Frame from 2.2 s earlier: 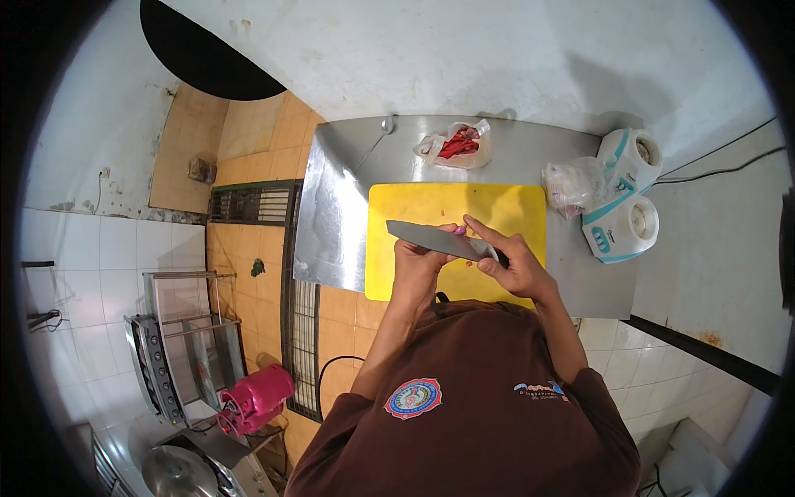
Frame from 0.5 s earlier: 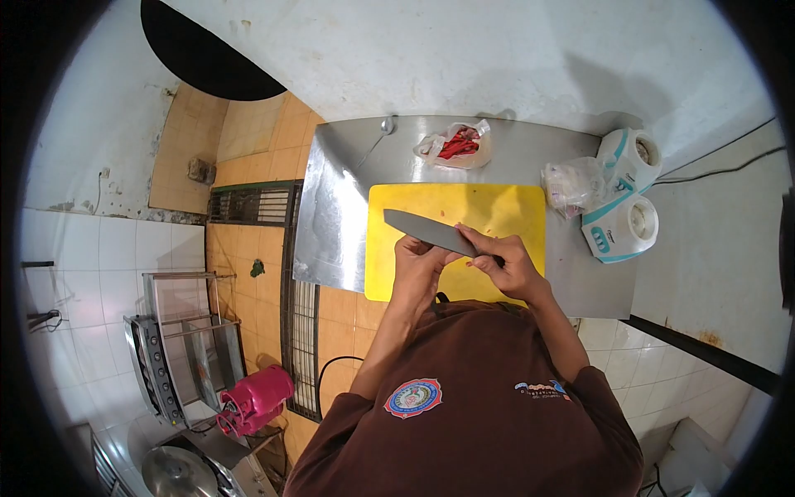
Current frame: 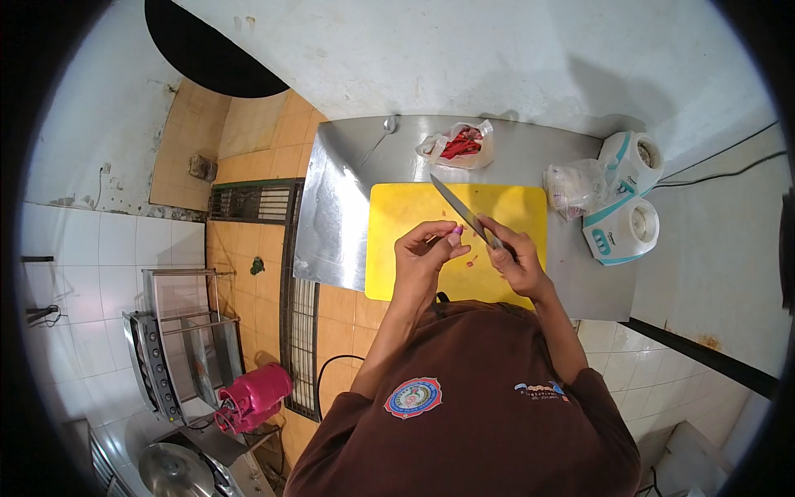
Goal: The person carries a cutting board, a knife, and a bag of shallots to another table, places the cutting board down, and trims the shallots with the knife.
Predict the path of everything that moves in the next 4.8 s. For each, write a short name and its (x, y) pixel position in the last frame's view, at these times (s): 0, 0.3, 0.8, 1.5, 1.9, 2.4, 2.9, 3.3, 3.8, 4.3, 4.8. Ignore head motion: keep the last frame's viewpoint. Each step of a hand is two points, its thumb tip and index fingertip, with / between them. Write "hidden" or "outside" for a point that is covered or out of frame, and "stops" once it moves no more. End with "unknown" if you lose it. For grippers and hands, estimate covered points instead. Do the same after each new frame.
kitchen knife with black handle: (472, 219) (458, 232) (488, 216) (461, 228) (492, 214) (448, 240) (441, 236) (423, 216) (370, 246) (352, 240) (352, 239)
small purple shallot: (456, 232) (459, 235) (464, 240) (466, 243) (468, 236) (465, 232) (454, 234) (418, 238) (377, 229) (366, 226) (370, 226)
left hand: (452, 237)/(455, 226) (456, 241)/(461, 234) (458, 242)/(463, 236) (460, 237)/(471, 233) (464, 235)/(471, 226) (457, 236)/(463, 225) (446, 242)/(455, 230) (417, 241)/(424, 225) (375, 232)/(380, 219) (359, 234)/(360, 218) (364, 236)/(367, 218)
right hand: (488, 255)/(478, 216) (480, 262)/(468, 225) (498, 244)/(487, 213) (484, 258)/(475, 221) (503, 243)/(490, 211) (472, 264)/(469, 214) (467, 262)/(459, 223) (441, 252)/(433, 219) (380, 267)/(394, 215) (372, 258)/(367, 219) (371, 256)/(367, 221)

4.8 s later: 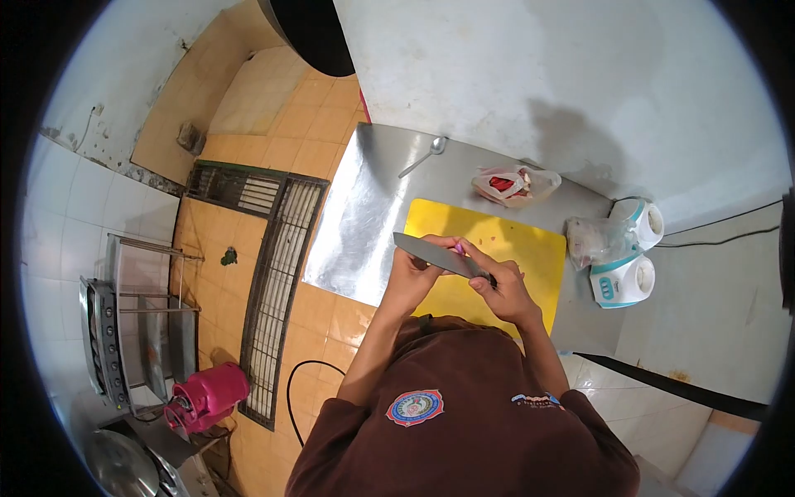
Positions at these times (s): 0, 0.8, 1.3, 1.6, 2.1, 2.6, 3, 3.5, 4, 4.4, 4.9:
kitchen knife with black handle: (445, 258) (485, 244) (444, 266) (443, 259) (445, 260) (437, 264) (442, 257) (443, 262) (490, 259) (463, 254) (460, 265)
small purple shallot: (458, 248) (463, 249) (465, 254) (463, 254) (460, 253) (458, 253) (458, 253) (458, 252) (460, 255) (466, 264) (468, 258)
left hand: (450, 257)/(456, 239) (459, 251)/(465, 240) (458, 261)/(462, 248) (456, 267)/(461, 250) (452, 263)/(457, 250) (451, 262)/(454, 247) (449, 263)/(457, 249) (448, 262)/(456, 250) (455, 258)/(463, 249) (463, 266)/(472, 257) (460, 265)/(467, 253)
right hand: (468, 280)/(464, 243) (494, 257)/(479, 236) (471, 283)/(469, 241) (470, 280)/(466, 243) (468, 284)/(466, 240) (463, 287)/(461, 243) (466, 282)/(461, 248) (466, 285)/(462, 244) (501, 277)/(476, 245) (480, 284)/(474, 245) (481, 287)/(471, 248)

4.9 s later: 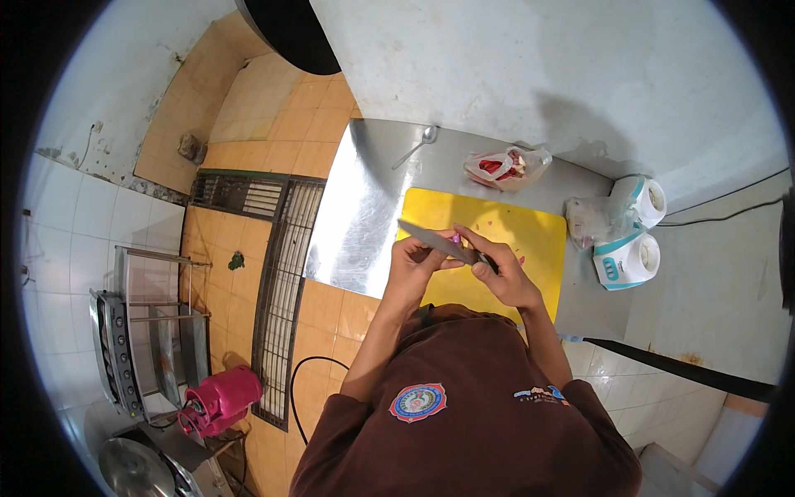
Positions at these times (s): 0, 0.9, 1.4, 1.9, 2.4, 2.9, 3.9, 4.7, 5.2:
kitchen knife with black handle: (447, 246) (444, 233) (445, 237) (461, 228) (456, 227) (465, 232) (434, 241) (466, 233) (442, 242)
left hand: (448, 246)/(455, 234) (446, 245)/(454, 235) (444, 237)/(453, 232) (447, 241)/(455, 235) (448, 243)/(455, 238) (451, 243)/(458, 238) (443, 241)/(447, 228) (445, 234)/(451, 225) (439, 234)/(445, 220)
right hand: (469, 267)/(458, 228) (465, 261)/(457, 222) (470, 260)/(452, 228) (474, 254)/(454, 230) (475, 254)/(453, 231) (478, 254)/(457, 231) (456, 265)/(459, 223) (470, 253)/(465, 230) (462, 265)/(454, 234)

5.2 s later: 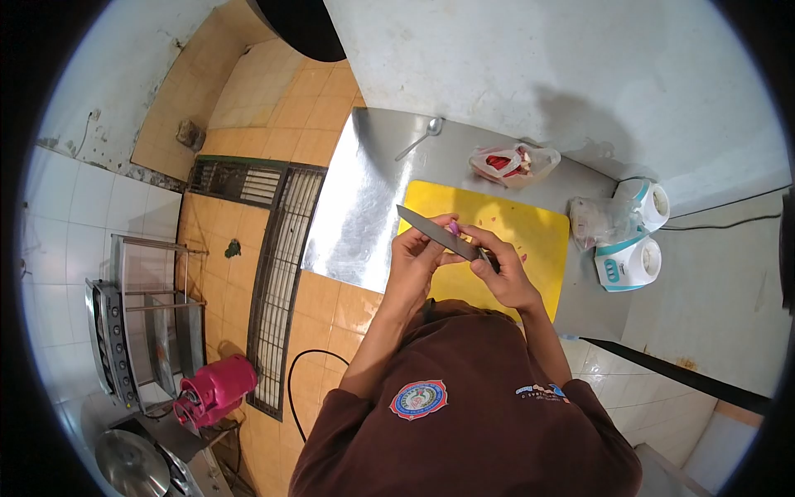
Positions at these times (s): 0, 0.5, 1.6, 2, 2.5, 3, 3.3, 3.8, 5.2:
kitchen knife with black handle: (448, 240) (472, 237) (481, 237) (464, 223) (487, 217) (491, 217) (489, 219) (500, 232) (467, 228)
small purple shallot: (453, 229) (451, 230) (459, 232) (463, 237) (462, 232) (451, 224) (448, 226) (461, 226) (470, 232)
left hand: (447, 232)/(452, 217) (446, 232)/(453, 219) (456, 233)/(461, 224) (460, 236)/(467, 229) (457, 234)/(464, 226) (447, 223)/(450, 214) (452, 226)/(453, 219) (472, 232)/(466, 220) (466, 236)/(472, 230)
right hand: (469, 264)/(461, 233) (479, 259)/(463, 232) (488, 252)/(468, 218) (478, 251)/(468, 223) (493, 242)/(472, 217) (505, 232)/(472, 220) (503, 228)/(479, 220) (516, 242)/(493, 230) (490, 253)/(478, 228)

